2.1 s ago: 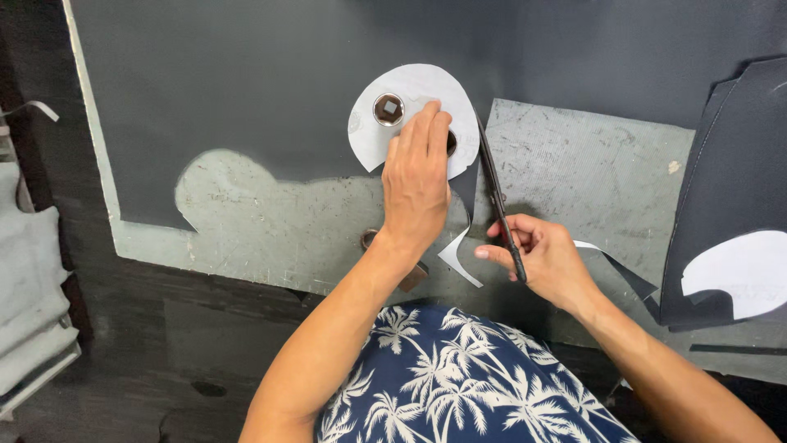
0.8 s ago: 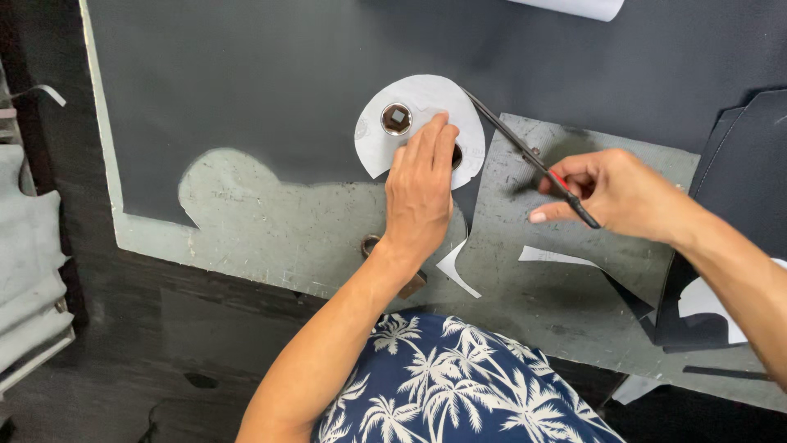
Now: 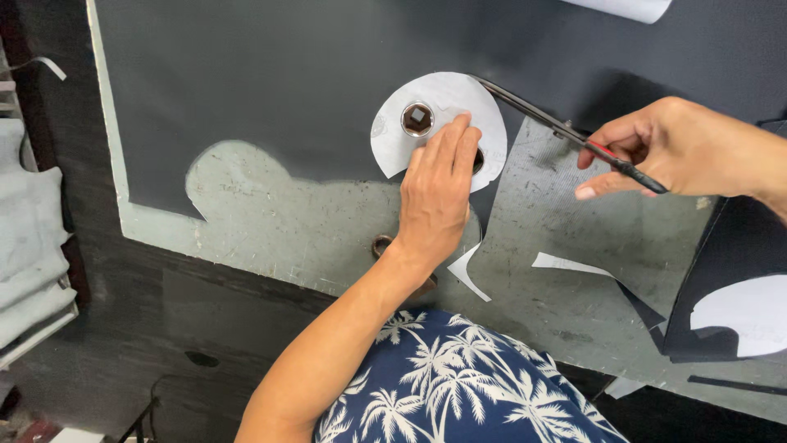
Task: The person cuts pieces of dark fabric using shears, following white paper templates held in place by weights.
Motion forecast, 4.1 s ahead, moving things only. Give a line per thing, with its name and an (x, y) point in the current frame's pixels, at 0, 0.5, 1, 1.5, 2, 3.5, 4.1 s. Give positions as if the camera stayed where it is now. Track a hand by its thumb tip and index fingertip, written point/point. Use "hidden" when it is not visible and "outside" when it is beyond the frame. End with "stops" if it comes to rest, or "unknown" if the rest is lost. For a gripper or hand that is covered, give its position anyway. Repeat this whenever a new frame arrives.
black shears with red handle: (564, 130) (574, 122) (584, 77) (575, 188) (517, 266) (496, 266) (501, 266)
larger metal socket weight: (476, 160) (476, 160) (476, 160) (471, 135) (496, 134) (468, 149) (468, 149)
left hand: (453, 170)/(473, 130) (452, 172)/(472, 128) (457, 166)/(473, 124) (463, 149)/(487, 107) (475, 197)/(486, 150) (447, 193)/(461, 170) (446, 196)/(459, 175)
right hand: (577, 202)/(592, 173) (596, 192)/(603, 163) (616, 151)/(619, 115) (578, 259)/(578, 245) (525, 331)/(514, 308) (496, 328)/(486, 303) (498, 329)/(489, 305)

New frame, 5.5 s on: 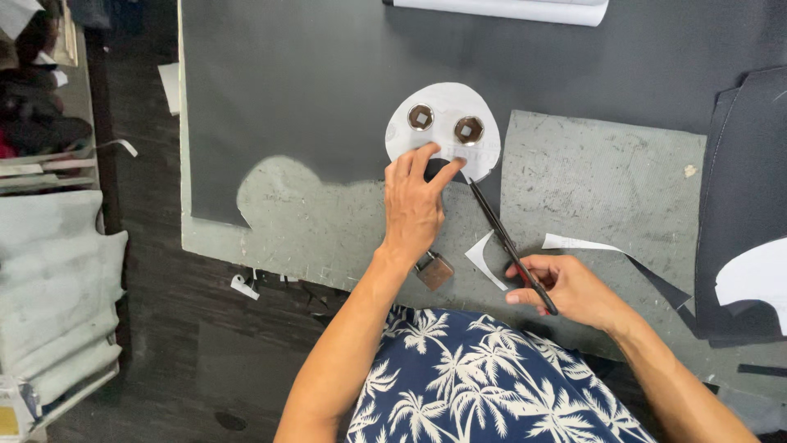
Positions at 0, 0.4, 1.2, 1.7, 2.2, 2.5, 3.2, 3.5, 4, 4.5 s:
black shears with red handle: (505, 242) (495, 241) (490, 240) (499, 229) (505, 217) (508, 203) (510, 168) (520, 152) (517, 130) (497, 125)
left hand: (432, 192)/(460, 159) (428, 192)/(458, 163) (425, 183)/(453, 165) (425, 187)/(439, 154) (436, 182)/(416, 151) (436, 180)/(411, 147) (431, 177)/(401, 153) (435, 175)/(402, 152) stops
right hand: (510, 301)/(509, 281) (493, 301)/(500, 285) (487, 297)/(493, 285) (507, 286)/(512, 276) (529, 270)/(531, 261) (533, 250)/(537, 241) (546, 203)/(547, 191) (568, 178)/(561, 167) (564, 147)/(562, 131) (548, 130)/(543, 119)

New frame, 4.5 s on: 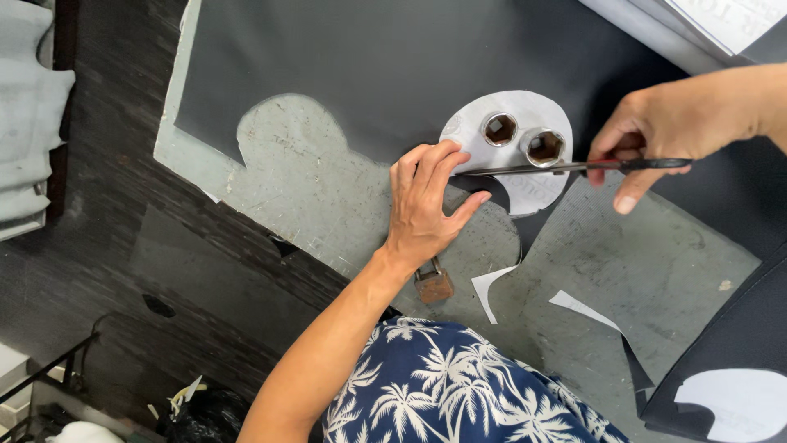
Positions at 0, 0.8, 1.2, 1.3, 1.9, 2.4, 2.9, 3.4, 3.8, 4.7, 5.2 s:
black shears with red handle: (563, 167) (539, 181) (569, 257) (557, 275) (477, 269) (460, 277) (457, 279) (449, 283) (450, 281) (429, 303) (408, 291)
left hand: (487, 197)/(466, 156) (483, 204)/(466, 161) (477, 218)/(473, 163) (474, 208)/(474, 165) (467, 195)/(501, 166) (462, 174)/(518, 177) (462, 169)/(529, 160) (463, 187)/(536, 168) (471, 193)/(547, 173) (513, 228)/(531, 203) (511, 225)/(531, 199)
right hand: (616, 212)/(607, 185) (578, 233)/(571, 195) (570, 321)/(574, 294) (548, 338)/(548, 311) (465, 327)/(466, 310) (442, 327)/(455, 304) (435, 329)/(446, 306) (422, 328)/(434, 315) (419, 323)/(432, 310) (403, 304)/(414, 295) (385, 286)/(395, 294)

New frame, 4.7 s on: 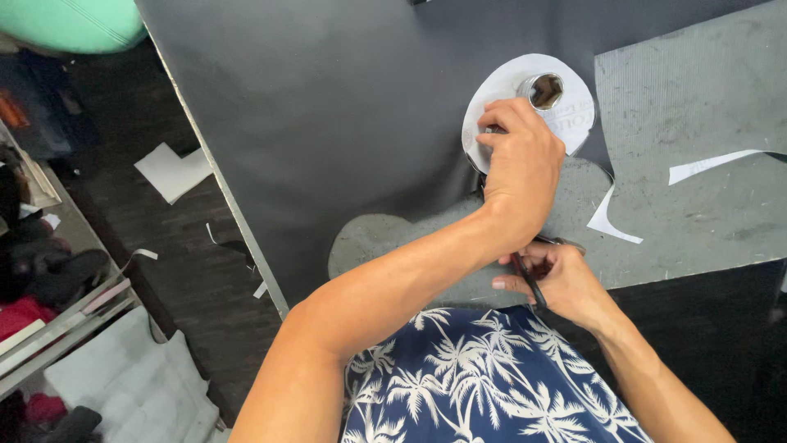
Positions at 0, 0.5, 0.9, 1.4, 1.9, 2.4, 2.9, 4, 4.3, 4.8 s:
black shears with red handle: (521, 266) (494, 270) (464, 219) (453, 217) (448, 191) (451, 172) (436, 151) (431, 141) (431, 142) (422, 133)
left hand: (508, 141)/(497, 111) (501, 142)/(492, 109) (490, 149)/(491, 120) (488, 155)/(489, 130) (495, 152)/(491, 122) (504, 155)/(497, 123) (502, 163)/(494, 131) (494, 172)/(491, 139) (487, 175)/(489, 142) (485, 178)/(486, 147)
right hand: (495, 284)/(504, 270) (468, 280)/(487, 281) (450, 279)/(456, 284) (435, 278)/(438, 267) (394, 251)/(405, 247) (379, 219)/(397, 257) (365, 177)/(373, 185) (372, 145)/(370, 175) (369, 141)/(364, 169) (370, 127)/(359, 160)

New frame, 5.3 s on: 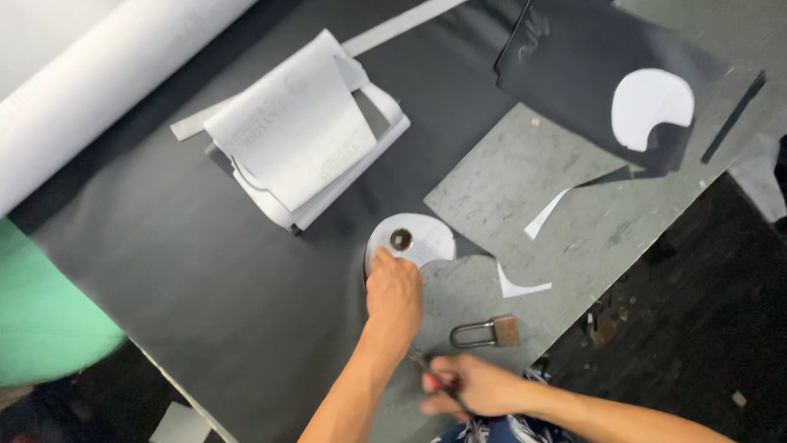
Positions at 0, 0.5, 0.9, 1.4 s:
black shears with red handle: (422, 361) (471, 305) (485, 285) (443, 251)
left hand: (419, 283)/(400, 275) (398, 276)/(349, 253) (389, 276)/(348, 260) (403, 287)/(372, 273)
right hand: (428, 407)/(436, 392) (506, 352)/(510, 345) (522, 324)/(523, 318) (503, 280)/(506, 270)

